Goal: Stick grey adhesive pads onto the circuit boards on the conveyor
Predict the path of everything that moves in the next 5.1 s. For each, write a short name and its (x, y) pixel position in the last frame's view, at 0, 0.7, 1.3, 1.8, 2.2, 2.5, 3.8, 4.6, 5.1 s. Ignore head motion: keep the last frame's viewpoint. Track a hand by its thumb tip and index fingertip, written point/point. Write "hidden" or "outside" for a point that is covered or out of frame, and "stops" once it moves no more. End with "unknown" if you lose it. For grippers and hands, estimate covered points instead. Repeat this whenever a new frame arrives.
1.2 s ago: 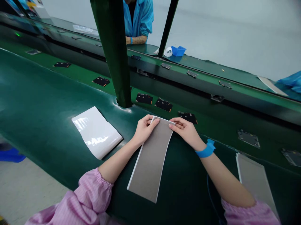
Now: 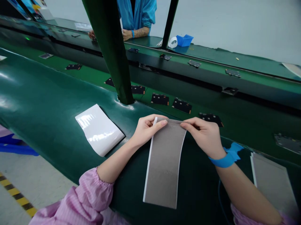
grey adhesive pad sheet: (165, 162) (159, 161) (158, 158) stops
left hand: (168, 121)/(168, 121) (170, 123)/(164, 127) stops
right hand: (180, 121)/(178, 127) (181, 123)/(181, 122) (205, 105)/(207, 109) (208, 112)/(211, 115) (211, 106)/(211, 108) (176, 119)/(176, 122) (215, 106)/(218, 107) (192, 104)/(195, 107) (197, 107)/(199, 110)

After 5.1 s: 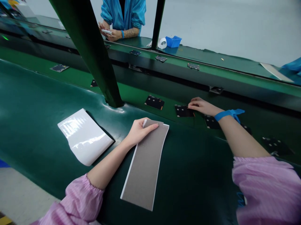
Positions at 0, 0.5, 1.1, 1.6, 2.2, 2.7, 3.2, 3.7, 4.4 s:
black circuit board: (95, 83) (95, 83) (95, 83) (95, 83) (95, 83) (95, 83) (95, 83) (119, 91) (106, 64)
right hand: (186, 107)/(188, 110) (191, 103)/(194, 101) (163, 120)/(165, 123) (178, 106)/(179, 109) (175, 109)/(176, 110) (156, 117)/(160, 121) (136, 90)/(140, 94) (141, 93)/(143, 94) (145, 97)/(149, 73)

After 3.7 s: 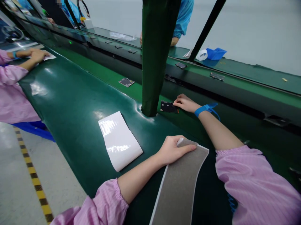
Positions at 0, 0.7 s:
black circuit board: (169, 107) (205, 105)
right hand: (173, 104)/(174, 106) (183, 113)/(192, 88)

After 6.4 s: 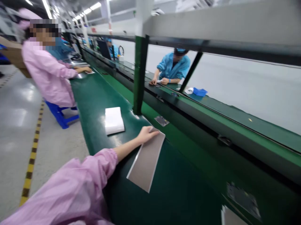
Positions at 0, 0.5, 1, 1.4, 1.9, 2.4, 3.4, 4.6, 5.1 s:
grey adhesive pad sheet: (147, 160) (145, 160) (138, 170) (134, 173) (136, 175) (137, 174) (135, 174) (139, 174) (136, 175)
left hand: (158, 133)/(152, 135) (158, 134)/(154, 137) (160, 153)/(155, 153) (161, 153)/(158, 154) (160, 150)/(156, 153) (161, 149)/(149, 149) (161, 151)/(158, 153) unknown

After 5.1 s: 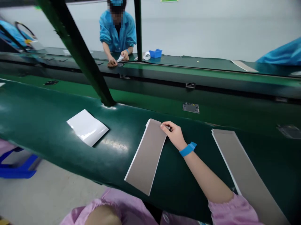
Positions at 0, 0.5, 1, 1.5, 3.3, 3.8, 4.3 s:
grey adhesive pad sheet: (147, 156) (150, 152) (150, 154) (148, 152) hidden hidden (146, 162)

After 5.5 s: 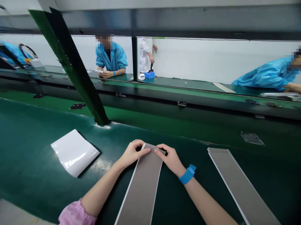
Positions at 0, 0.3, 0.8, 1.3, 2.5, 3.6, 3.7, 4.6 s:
grey adhesive pad sheet: (142, 189) (142, 182) (146, 181) (139, 187) (132, 181) (132, 183) (131, 182) (129, 183)
left hand: (150, 148)/(146, 151) (150, 149)/(148, 151) (152, 149)/(148, 148) (153, 149)/(148, 149) (145, 140)/(145, 141) (146, 143)/(144, 146) (147, 144)/(144, 147) (143, 140)/(142, 143)
right hand: (155, 149)/(155, 151) (153, 150)/(153, 152) (152, 149)/(153, 149) (152, 146)/(154, 141) (149, 143)/(149, 144) (169, 163)/(167, 159) (179, 176)/(177, 170) unknown

